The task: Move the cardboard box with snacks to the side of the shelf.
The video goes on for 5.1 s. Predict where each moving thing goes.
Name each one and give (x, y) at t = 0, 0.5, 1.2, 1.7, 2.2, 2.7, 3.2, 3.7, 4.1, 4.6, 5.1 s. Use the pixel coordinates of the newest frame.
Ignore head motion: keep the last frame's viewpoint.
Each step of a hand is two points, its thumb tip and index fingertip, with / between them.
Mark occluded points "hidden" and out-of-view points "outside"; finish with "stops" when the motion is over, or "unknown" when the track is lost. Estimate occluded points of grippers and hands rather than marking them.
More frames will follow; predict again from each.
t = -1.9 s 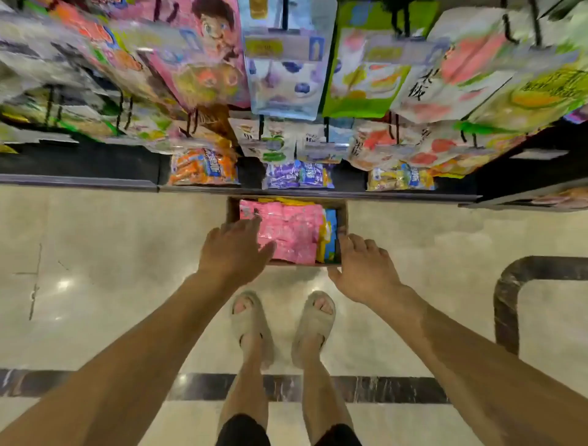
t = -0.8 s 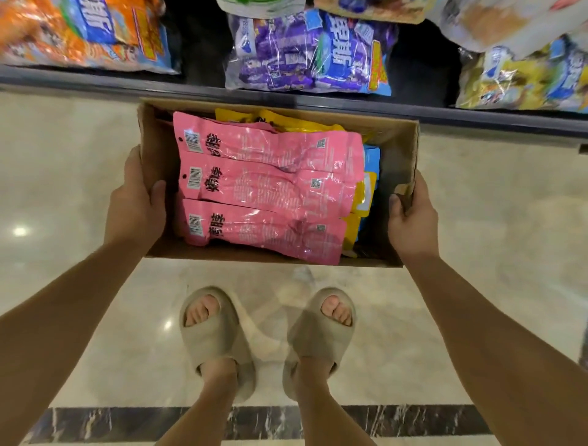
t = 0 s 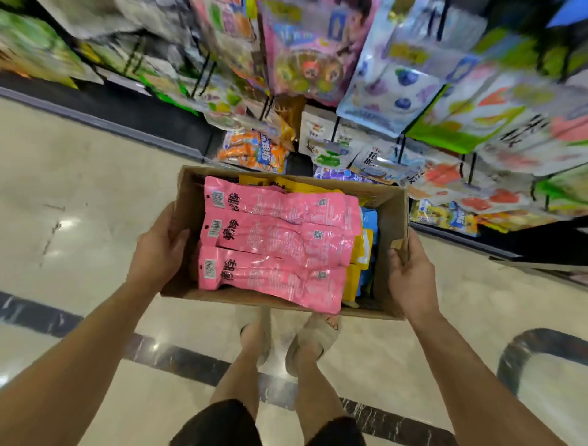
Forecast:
cardboard box of snacks: (289, 243) (113, 206) hidden hidden hidden hidden hidden hidden hidden hidden hidden
left hand: (186, 232)/(186, 204) outside unknown
right hand: (393, 252)/(402, 225) (446, 137)/(441, 55) unknown

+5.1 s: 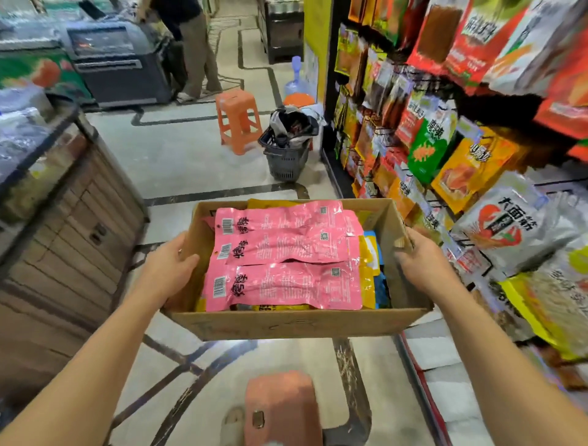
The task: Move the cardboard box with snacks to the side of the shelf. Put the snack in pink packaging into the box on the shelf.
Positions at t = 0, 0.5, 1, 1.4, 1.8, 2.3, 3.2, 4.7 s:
cardboard box of snacks: (296, 269) (318, 230) (357, 230) (347, 231) (347, 254) (354, 290) (356, 304) (358, 304)
left hand: (198, 251)/(196, 236) (252, 197)/(256, 185) (300, 202)/(306, 194) (310, 201)/(315, 195) (324, 223)/(331, 217) (338, 259)/(348, 256) (350, 270)/(352, 270) (358, 296)/(344, 282)
right hand: (398, 250)/(387, 238) (408, 248)/(406, 231) (431, 252)/(432, 235) (400, 263)/(408, 251) (382, 291)/(396, 285) (377, 332)/(389, 330) (373, 340)/(382, 338) (362, 291)/(370, 287)

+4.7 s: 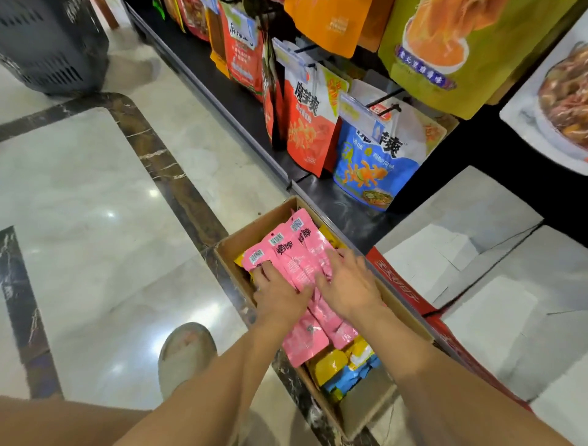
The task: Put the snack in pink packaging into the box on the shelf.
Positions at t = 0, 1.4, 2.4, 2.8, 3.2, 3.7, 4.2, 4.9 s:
pink snack packet: (283, 303) (277, 275) (422, 266) (465, 252) (465, 255) (449, 266) (454, 261) (454, 261)
pink snack packet: (319, 253) (350, 289) (525, 323) (556, 311) (561, 309) (539, 296) (497, 275) (418, 243)
left hand: (313, 283)/(266, 261) (298, 271)/(283, 248) (431, 265)/(424, 256) (470, 253)/(463, 252) (469, 259)/(463, 254) (450, 272)/(437, 263) (406, 220)/(398, 215) (403, 224)/(405, 228)
right hand: (318, 270)/(330, 247) (367, 329)/(372, 313) (509, 330)/(509, 311) (548, 312)/(546, 297) (558, 310)/(556, 294) (537, 296)/(533, 284) (497, 275)/(491, 265) (418, 237)/(426, 243)

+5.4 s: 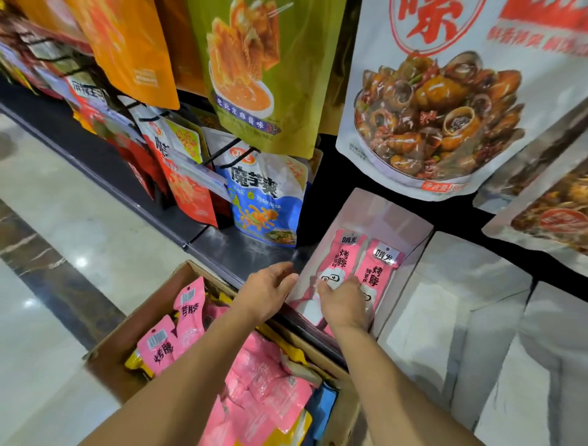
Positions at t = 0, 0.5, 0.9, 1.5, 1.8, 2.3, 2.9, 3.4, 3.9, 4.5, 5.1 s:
pink snack packet: (191, 317) (191, 317) (191, 317) (174, 340) (158, 337) (233, 307) (345, 285) (368, 290) (373, 282) stops
pink snack packet: hidden (234, 350) (234, 350) (234, 350) (236, 351) (353, 335) (452, 330) (450, 315) (423, 304) (356, 272) (329, 275)
left hand: (295, 276)/(291, 264) (201, 351)/(178, 330) (216, 368)/(165, 343) (171, 367)/(159, 347) (163, 360)/(167, 351) (236, 328)/(245, 322) (341, 294)/(334, 299) (366, 299)/(350, 298) (326, 258)/(313, 248) (308, 276)/(313, 270) (307, 276)/(315, 271)
right hand: (323, 277)/(349, 276) (232, 360)/(248, 312) (228, 390)/(247, 340) (254, 378)/(251, 340) (260, 368)/(257, 339) (347, 335)/(339, 324) (444, 320)/(447, 316) (437, 308)/(432, 304) (411, 303)/(406, 294) (352, 269)/(353, 270) (327, 272)/(340, 276)

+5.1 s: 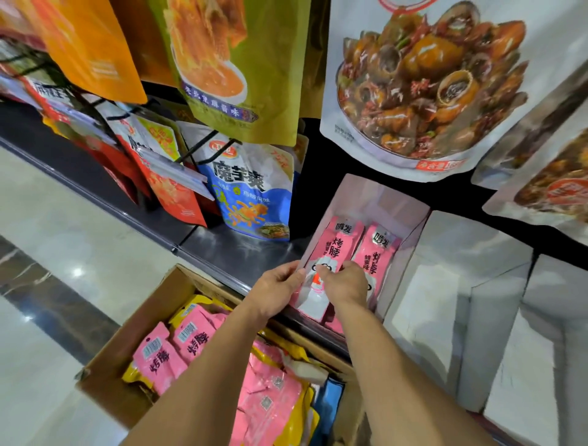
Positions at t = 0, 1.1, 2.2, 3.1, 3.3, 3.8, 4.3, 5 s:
pink snack packet: (164, 365) (164, 365) (145, 401) (221, 346) (275, 330) (347, 286) (372, 276) (368, 274)
pink snack packet: (202, 340) (202, 340) (222, 354) (331, 309) (371, 308) (423, 310) (425, 297) (396, 281)
left hand: (303, 270)/(311, 264) (186, 405)/(147, 384) (141, 382)/(127, 364) (232, 341)/(219, 326) (287, 327)/(275, 308) (353, 292)/(352, 273) (367, 284)/(359, 265) (308, 253)/(299, 244)
right hand: (323, 264)/(337, 266) (231, 399)/(245, 349) (202, 422)/(210, 360) (319, 332)/(316, 320) (367, 327)/(361, 315) (424, 314)/(421, 305) (427, 298)/(424, 288) (396, 281)/(391, 275)

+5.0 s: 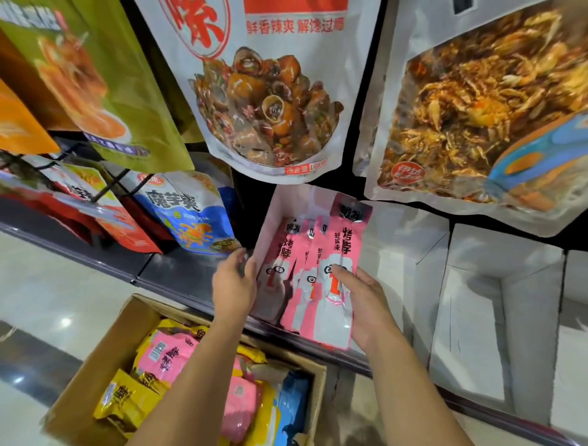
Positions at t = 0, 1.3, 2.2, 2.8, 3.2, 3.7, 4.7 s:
pink snack packet: (336, 271) (278, 266) (287, 248) stops
pink snack packet: (193, 377) (193, 377) (193, 377) (184, 362) (248, 325) (269, 323) (352, 285)
pink snack packet: hidden hidden (180, 394) (180, 394) (180, 394) (189, 403) (260, 317)
left hand: (253, 260)/(246, 254) (237, 275)/(236, 273) (144, 430)/(126, 407) (157, 404)/(145, 395) (241, 349)/(240, 367) (204, 376)/(211, 382) (255, 315)/(265, 311)
right hand: (328, 272)/(326, 267) (265, 269)/(289, 253) (180, 423)/(188, 368) (205, 386)/(193, 360) (261, 351)/(248, 325) (279, 358)/(263, 337) (344, 297)/(341, 283)

